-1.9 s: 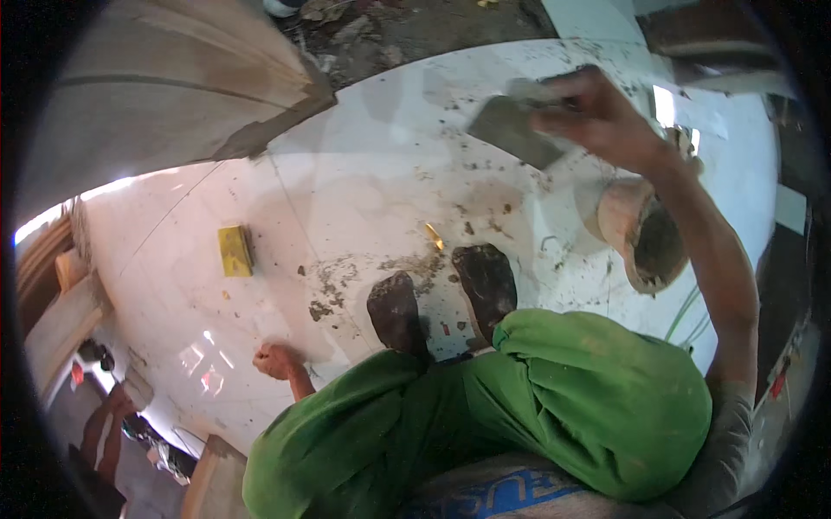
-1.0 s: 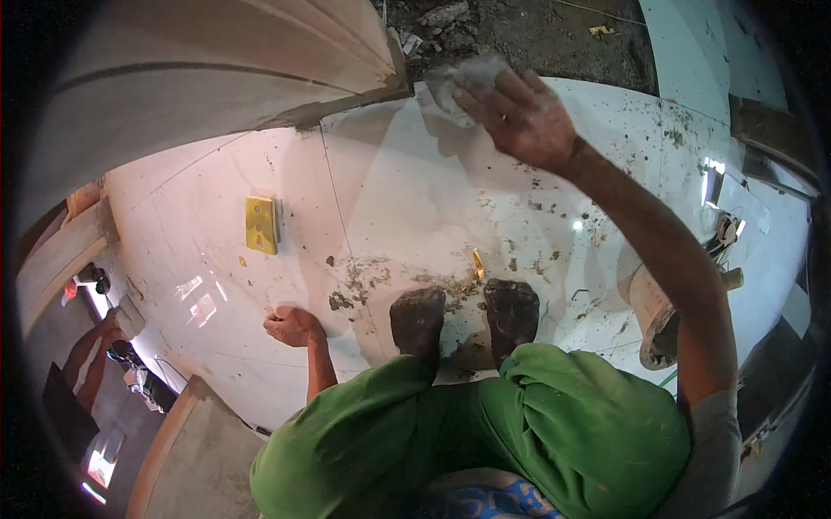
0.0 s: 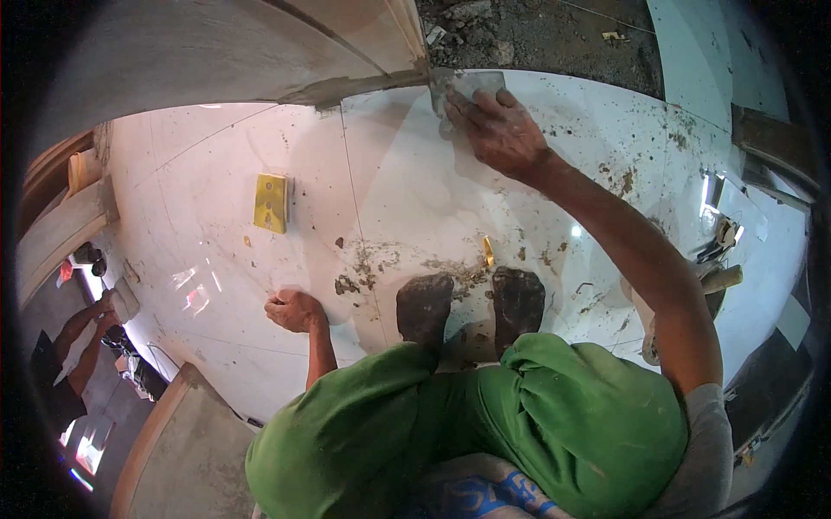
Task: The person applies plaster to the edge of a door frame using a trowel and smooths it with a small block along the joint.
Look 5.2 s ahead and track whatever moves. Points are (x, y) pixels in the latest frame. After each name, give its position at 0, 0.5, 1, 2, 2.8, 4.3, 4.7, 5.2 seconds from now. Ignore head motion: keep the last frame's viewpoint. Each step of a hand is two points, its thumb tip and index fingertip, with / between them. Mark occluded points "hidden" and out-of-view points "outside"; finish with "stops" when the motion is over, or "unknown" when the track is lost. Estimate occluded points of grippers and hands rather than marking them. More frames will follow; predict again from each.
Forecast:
flat rectangular plaster scraper: (464, 93) (475, 91) (462, 90) (479, 187) (630, 307) (409, 117) (422, 109) (428, 101)
left hand: (278, 293)/(280, 296) (278, 292)/(280, 296) (279, 293)/(281, 297) (276, 285)/(277, 287) (252, 233)/(254, 227) (266, 309)/(266, 313) (267, 324)/(270, 328) (268, 325)/(271, 329)
right hand: (471, 136)/(453, 108) (488, 123)/(477, 95) (490, 113)/(469, 91) (498, 200)/(489, 190) (629, 322)/(635, 314) (445, 148)/(426, 132) (442, 137)/(420, 113) (439, 132)/(420, 109)

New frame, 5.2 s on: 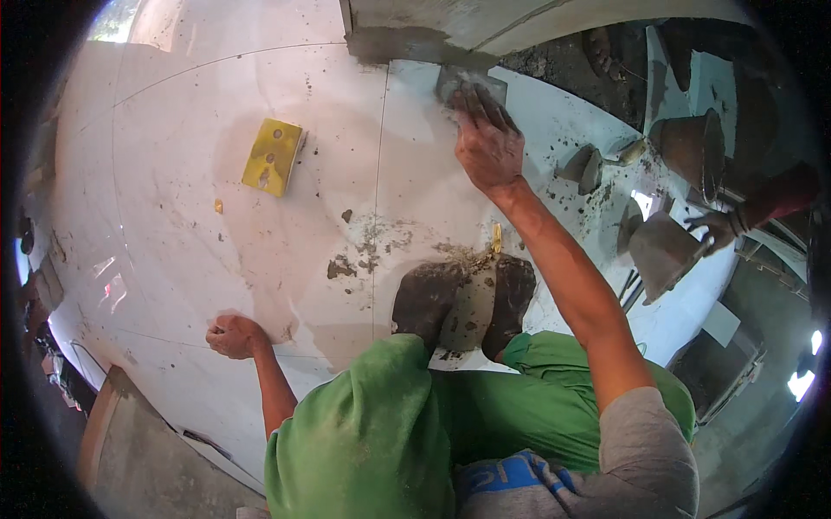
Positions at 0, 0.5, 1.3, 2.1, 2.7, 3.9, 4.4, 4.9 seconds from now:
flat rectangular plaster scraper: (469, 88) (476, 97) (437, 79) (444, 81) (367, 87) (366, 91) (420, 76) (488, 214)
right hand: (470, 119)/(460, 93) (463, 138)/(473, 108) (423, 102)/(434, 78) (432, 108)/(451, 84) (370, 117)/(371, 85) (397, 118)/(374, 98) (440, 104)/(424, 83) (523, 212)/(495, 212)

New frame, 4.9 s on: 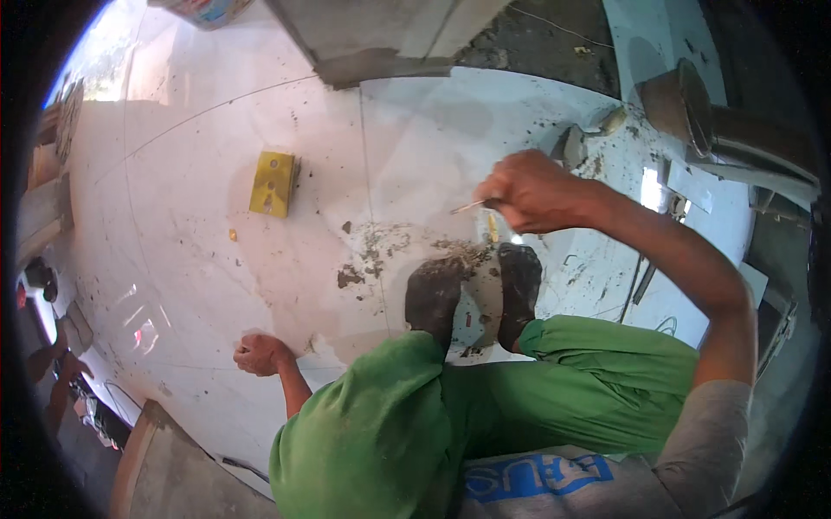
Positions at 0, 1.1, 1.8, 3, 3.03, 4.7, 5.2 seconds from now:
flat rectangular plaster scraper: (475, 205) (539, 141) (520, 164) (553, 78) (555, 85) (571, 102) (645, 84)
left hand: (243, 339)/(246, 345) (404, 178)/(395, 204) (394, 180)/(389, 208) (419, 187)/(407, 208) (420, 187)/(408, 208) (415, 184)/(404, 200) (411, 189)/(402, 206)
right hand: (508, 197)/(483, 202) (560, 143)/(546, 142) (537, 161)/(522, 164) (558, 103)/(553, 97) (556, 107)/(553, 104) (580, 103)/(576, 108) (662, 84)/(652, 87)

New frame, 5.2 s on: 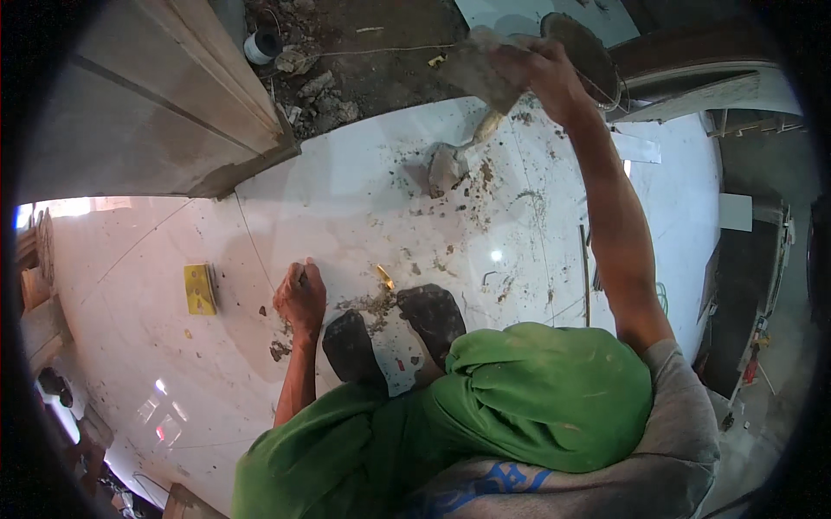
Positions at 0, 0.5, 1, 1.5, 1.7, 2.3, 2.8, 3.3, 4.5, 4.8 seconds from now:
flat rectangular plaster scraper: (488, 67) (518, 176) (500, 179) (421, 213) (450, 206) (446, 129) (416, 116) (416, 63) (376, 82) (401, 74)
pointed trowel with wooden handle: (457, 156) (457, 156) (452, 171) (413, 160) (383, 172) (411, 124) (401, 113) (399, 126) (361, 111) (374, 112)
left hand: (309, 262)/(308, 278) (310, 260)/(307, 281) (316, 265)/(312, 276) (446, 243)/(437, 227) (404, 229)/(388, 222) (398, 183)/(386, 168) (393, 166)/(385, 149) (391, 176)/(381, 168) (372, 136)/(366, 146) (373, 156)/(366, 166)
right hand: (506, 57)/(501, 66) (519, 158)/(514, 153) (485, 167)/(497, 162) (448, 202)/(439, 202) (476, 200)/(467, 192) (472, 156)/(469, 141) (440, 151)/(432, 116) (427, 73)/(429, 64) (405, 105)/(395, 86) (418, 75)/(412, 64)

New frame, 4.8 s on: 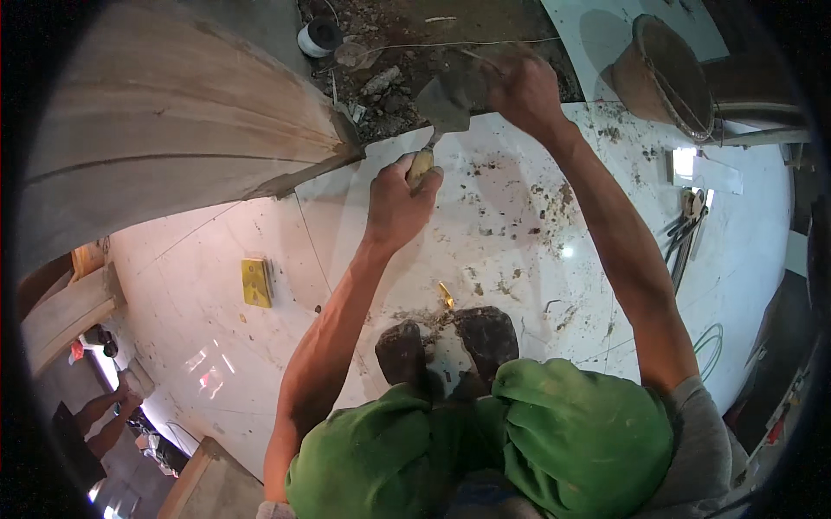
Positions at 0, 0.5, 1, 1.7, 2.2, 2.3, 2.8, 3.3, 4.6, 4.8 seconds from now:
flat rectangular plaster scraper: (470, 75) (453, 127) (486, 116) (465, 118) (453, 151) (475, 136) (553, 108) (508, 162) (458, 163) (520, 84)
pointed trowel with wooden handle: (439, 121) (423, 119) (431, 119) (446, 139) (454, 138) (457, 156) (460, 164) (454, 142) (440, 156) (464, 171)
left hand: (438, 170)/(430, 179) (427, 172)/(420, 176) (438, 174)/(428, 177) (438, 190)/(432, 188) (443, 204)/(435, 201) (446, 210)/(438, 207) (455, 226)/(455, 225) (453, 209)/(459, 201) (439, 223)/(432, 211) (452, 238)/(447, 221)
right hand: (490, 78)/(482, 64) (474, 123)/(465, 116) (497, 138)/(482, 113) (488, 133)/(475, 122) (488, 168)/(470, 148) (492, 157)/(474, 137) (571, 108)/(555, 102) (535, 147)/(519, 139) (494, 183)/(483, 167) (538, 104)/(531, 89)

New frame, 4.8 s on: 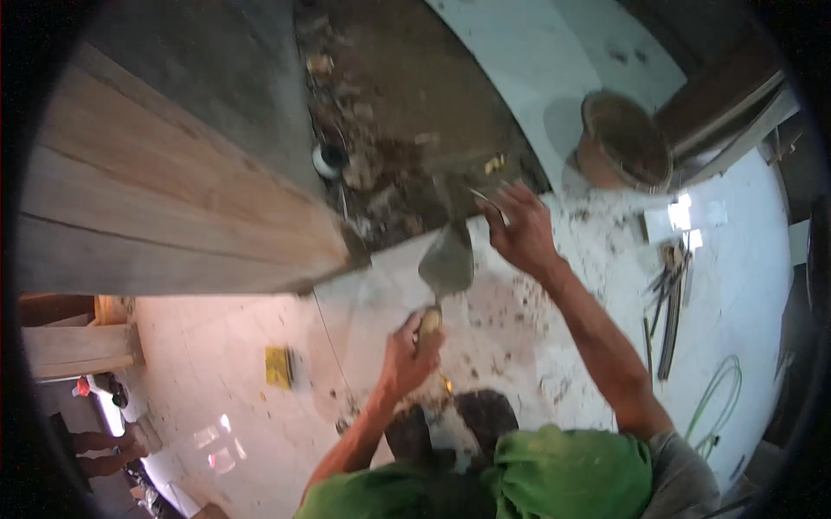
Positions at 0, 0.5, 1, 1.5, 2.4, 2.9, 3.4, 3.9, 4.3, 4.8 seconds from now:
flat rectangular plaster scraper: (478, 197) (472, 256) (416, 281) (426, 246) (475, 245) (441, 261) (472, 179) (400, 261) (467, 193) (458, 255)
pointed trowel with wooden handle: (444, 275) (417, 279) (423, 272) (417, 283) (428, 273) (421, 267) (427, 275) (432, 298) (429, 281) (417, 269)
left hand: (437, 331)/(434, 317) (408, 310)/(429, 313) (404, 304)/(430, 311) (402, 304)/(431, 305) (403, 303)/(435, 301) (400, 296)/(433, 292) (405, 307)/(440, 308) (414, 307)/(445, 313) (406, 308)/(441, 309) (394, 299)/(428, 294)
right hand: (494, 211)/(486, 200) (471, 261)/(464, 248) (451, 301)/(433, 281) (454, 268)/(437, 249) (490, 236)/(483, 244) (468, 284)/(452, 271) (480, 177)/(475, 168) (420, 246)/(414, 237) (474, 199)/(467, 193) (471, 246)/(464, 248)

